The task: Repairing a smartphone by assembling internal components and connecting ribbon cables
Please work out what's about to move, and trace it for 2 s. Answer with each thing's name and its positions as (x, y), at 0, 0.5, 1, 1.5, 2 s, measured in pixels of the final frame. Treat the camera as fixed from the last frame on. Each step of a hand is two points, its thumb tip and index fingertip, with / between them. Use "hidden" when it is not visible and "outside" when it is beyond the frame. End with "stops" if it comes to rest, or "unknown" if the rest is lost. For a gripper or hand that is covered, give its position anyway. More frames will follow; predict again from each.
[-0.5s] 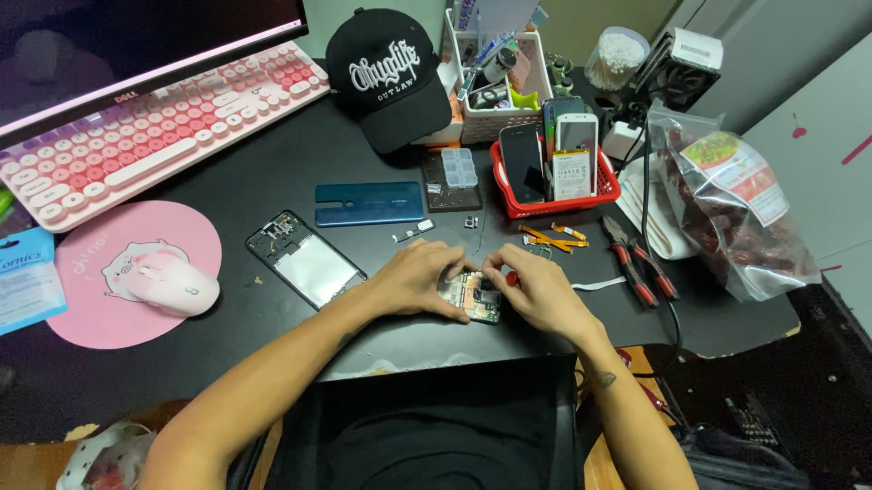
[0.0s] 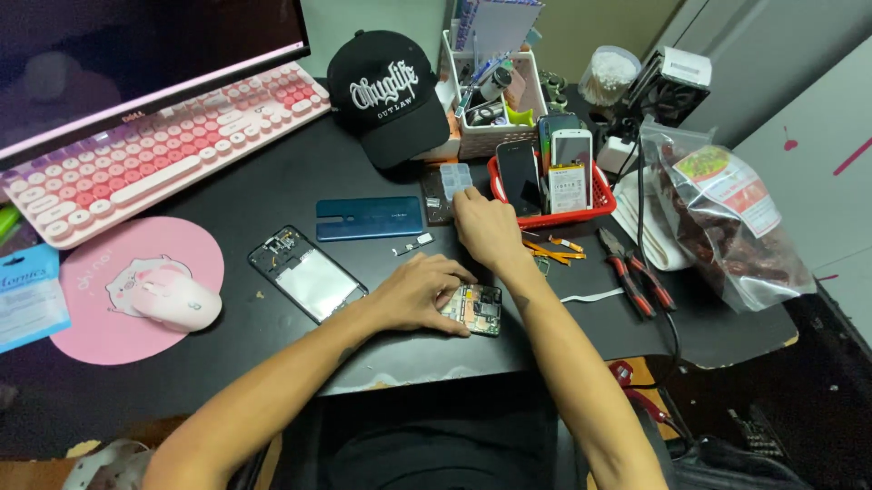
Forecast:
right hand: (461, 214)/(462, 211) (464, 213)/(462, 210) (497, 335)/(507, 316) (494, 336)/(492, 315) (502, 327)/(505, 310)

